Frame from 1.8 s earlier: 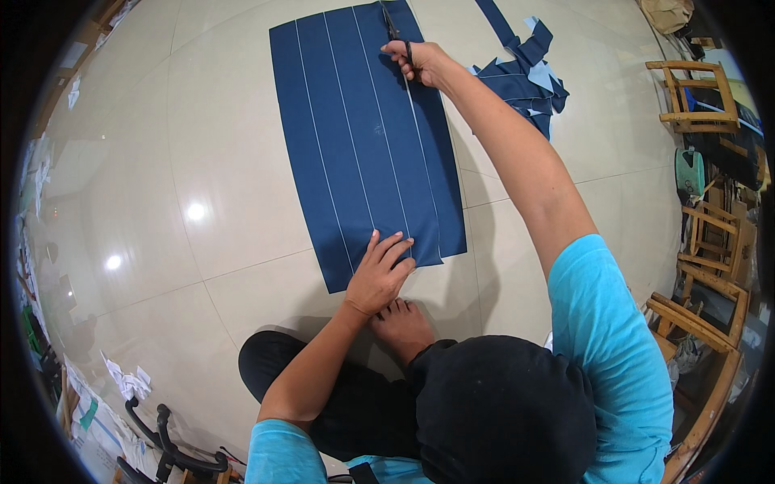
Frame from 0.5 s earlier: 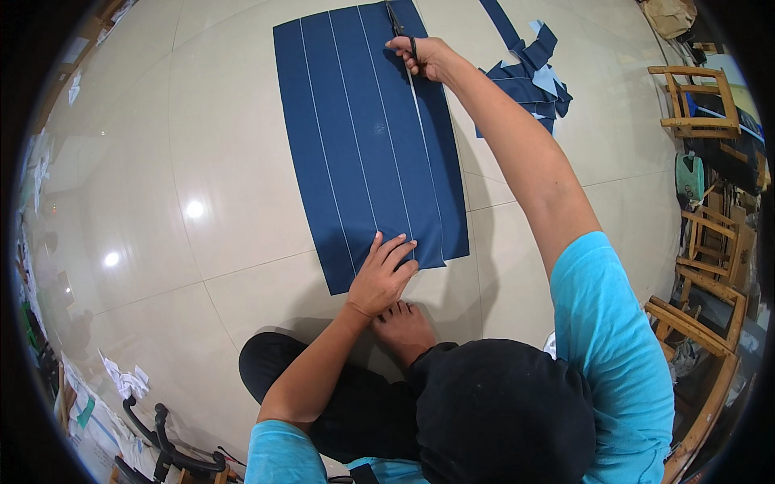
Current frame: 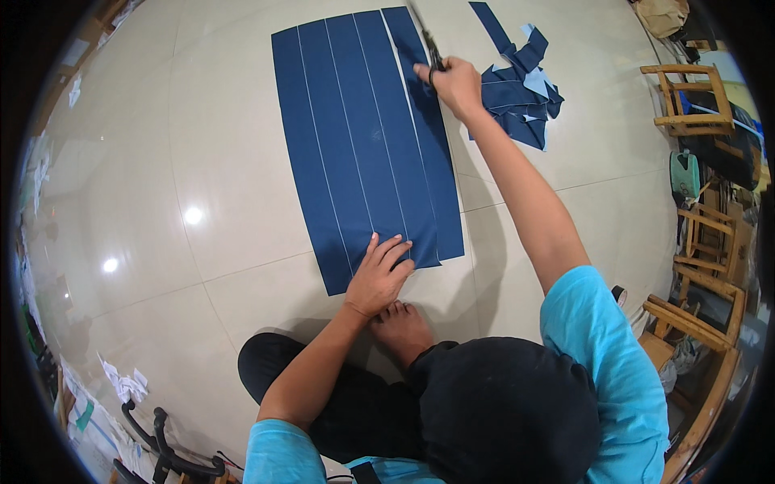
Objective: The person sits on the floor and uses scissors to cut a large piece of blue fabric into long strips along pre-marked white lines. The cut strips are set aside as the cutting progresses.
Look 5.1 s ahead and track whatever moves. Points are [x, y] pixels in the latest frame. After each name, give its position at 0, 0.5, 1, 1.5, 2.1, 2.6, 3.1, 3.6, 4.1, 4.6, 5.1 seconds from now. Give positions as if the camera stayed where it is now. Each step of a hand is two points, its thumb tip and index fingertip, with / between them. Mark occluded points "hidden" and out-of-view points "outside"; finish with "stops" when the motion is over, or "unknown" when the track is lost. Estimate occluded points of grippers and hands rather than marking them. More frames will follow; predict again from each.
black-handled scissors: [432, 51] [473, 55] [496, 74] [346, 80] [380, 73] [458, 248] [439, 308] [444, 312] [442, 302] [441, 298] [441, 295]
blue fabric sheet with white lines: [356, 148] [356, 150] [361, 147] [358, 142] [376, 129] [382, 146] [378, 146] [385, 152] [385, 154] [383, 155] [381, 161]
long blue fabric strip: [431, 131] [458, 116] [500, 113] [500, 113] [500, 113] [500, 113] hidden hidden hidden hidden hidden
left hand: [408, 272]/[410, 264] [408, 268]/[409, 257] [381, 234]/[373, 208] [361, 220]/[343, 183] [377, 219]/[358, 184] [377, 245]/[340, 218] [357, 257]/[345, 258] [395, 259]/[399, 262] [416, 256]/[414, 263] [423, 259]/[422, 265] [426, 262]/[426, 268]
right hand: [418, 72]/[434, 76] [474, 78]/[477, 74] [496, 103]/[505, 97] [359, 100]/[375, 86] [389, 98]/[411, 83] [440, 268]/[453, 267] [444, 328]/[451, 339] [443, 331]/[442, 343] [437, 328]/[442, 341] [438, 323]/[446, 338] [436, 316]/[446, 330]

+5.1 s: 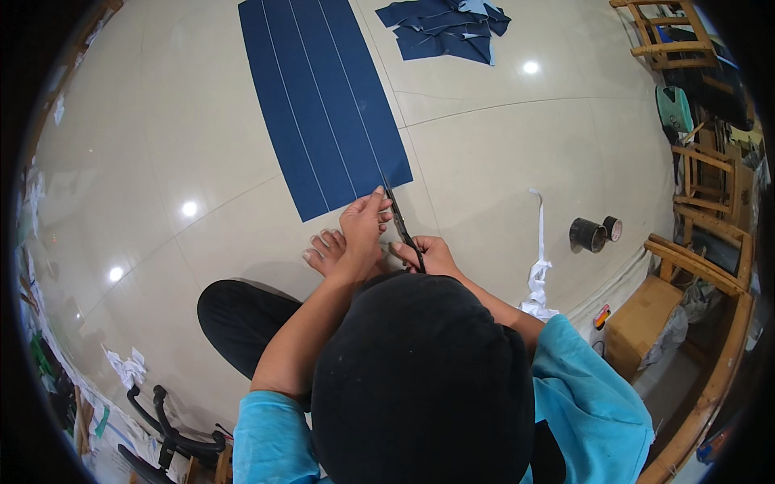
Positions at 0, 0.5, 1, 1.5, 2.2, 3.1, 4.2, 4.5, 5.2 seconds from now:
black-handled scissors: [400, 223] [399, 222] [399, 221] [400, 220] [395, 206] [394, 205] [389, 191] [389, 190] [383, 173]
right hand: [395, 244]/[411, 260] [395, 245]/[412, 260] [395, 246]/[411, 262] [394, 246]/[411, 261] [390, 228]/[403, 244] [391, 230]/[404, 245] [387, 215]/[400, 230] [386, 216]/[399, 230] [380, 196]/[392, 213]

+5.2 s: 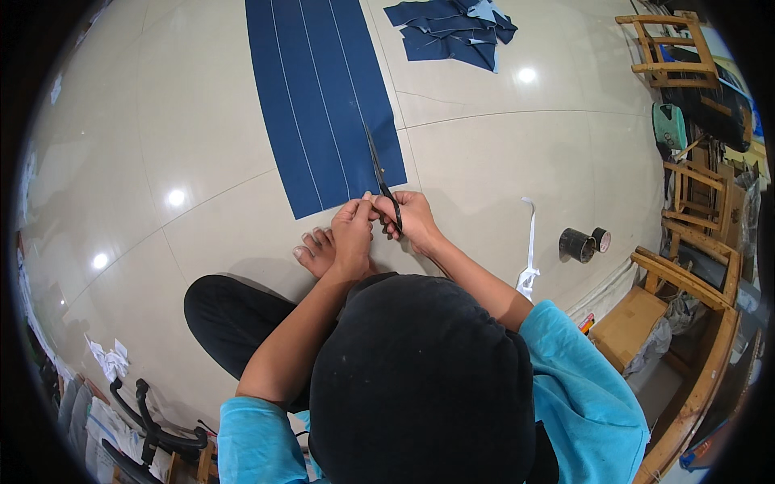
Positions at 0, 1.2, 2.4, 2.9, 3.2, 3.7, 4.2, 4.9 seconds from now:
black-handled scissors: [379, 173] [379, 172] [377, 165] [372, 148] [370, 145] [368, 144] [366, 132] [367, 134]
right hand: [374, 197]/[386, 215] [371, 192]/[387, 212] [367, 183]/[382, 202] [363, 165]/[381, 185] [362, 164]/[379, 183] [360, 161]/[377, 181] [356, 148]/[375, 170] [355, 152]/[373, 170]

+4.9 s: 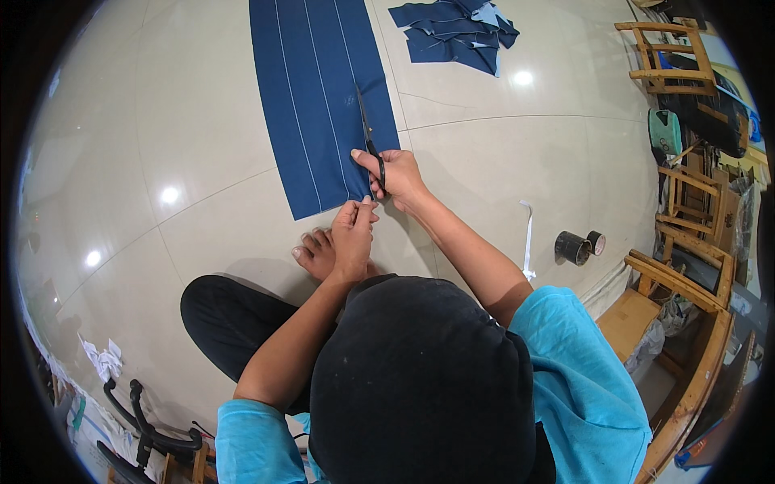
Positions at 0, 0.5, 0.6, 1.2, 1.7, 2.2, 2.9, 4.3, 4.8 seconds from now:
black-handled scissors: [368, 134] [365, 122] [364, 122] [363, 121] [361, 110] [359, 102] [356, 97] [353, 76] [353, 74]
right hand: [356, 152]/[373, 171] [353, 136]/[372, 157] [353, 134]/[371, 156] [352, 136]/[370, 155] [350, 123]/[366, 145] [347, 118]/[362, 137] [345, 113]/[361, 133] [340, 89]/[355, 110] [340, 89]/[355, 107]

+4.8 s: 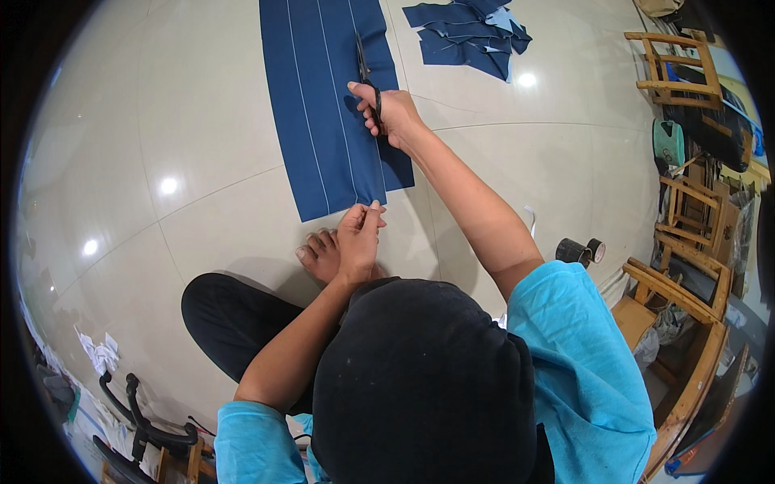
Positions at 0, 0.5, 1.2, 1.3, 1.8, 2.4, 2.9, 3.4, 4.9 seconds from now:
black-handled scissors: [364, 74] [364, 74] [364, 68] [362, 65] [362, 62] [361, 52] [359, 47] [358, 47] [357, 30]
right hand: [351, 88]/[365, 107] [350, 90]/[365, 105] [349, 81]/[363, 101] [348, 77]/[361, 98] [347, 76]/[361, 92] [347, 65]/[359, 85] [345, 64]/[359, 79] [343, 59]/[358, 77] [342, 40]/[354, 58]

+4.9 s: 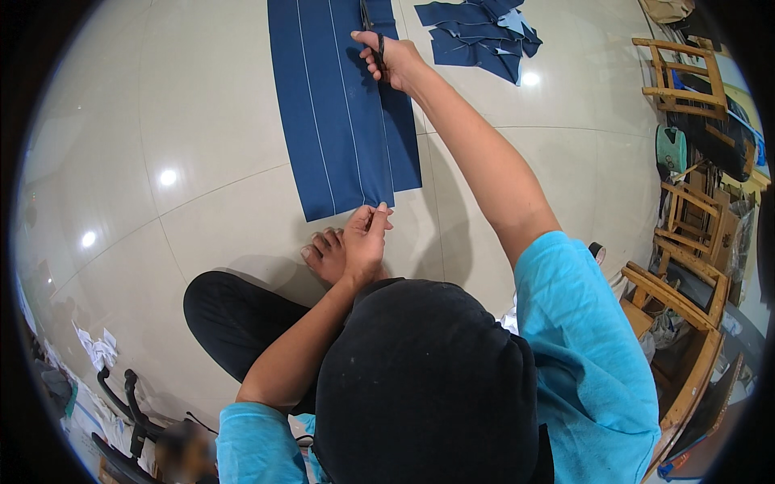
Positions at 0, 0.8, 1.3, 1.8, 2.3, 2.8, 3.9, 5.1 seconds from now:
black-handled scissors: [368, 25] [366, 22] [365, 22] [367, 12] [366, 15] [377, 20] [374, 18] [374, 9]
right hand: [352, 36]/[364, 54] [351, 35]/[364, 50] [350, 32]/[363, 48] [348, 21]/[361, 38] [349, 27]/[362, 38] [350, 11]/[362, 26] [347, 9]/[360, 23] [346, 3]/[358, 14]

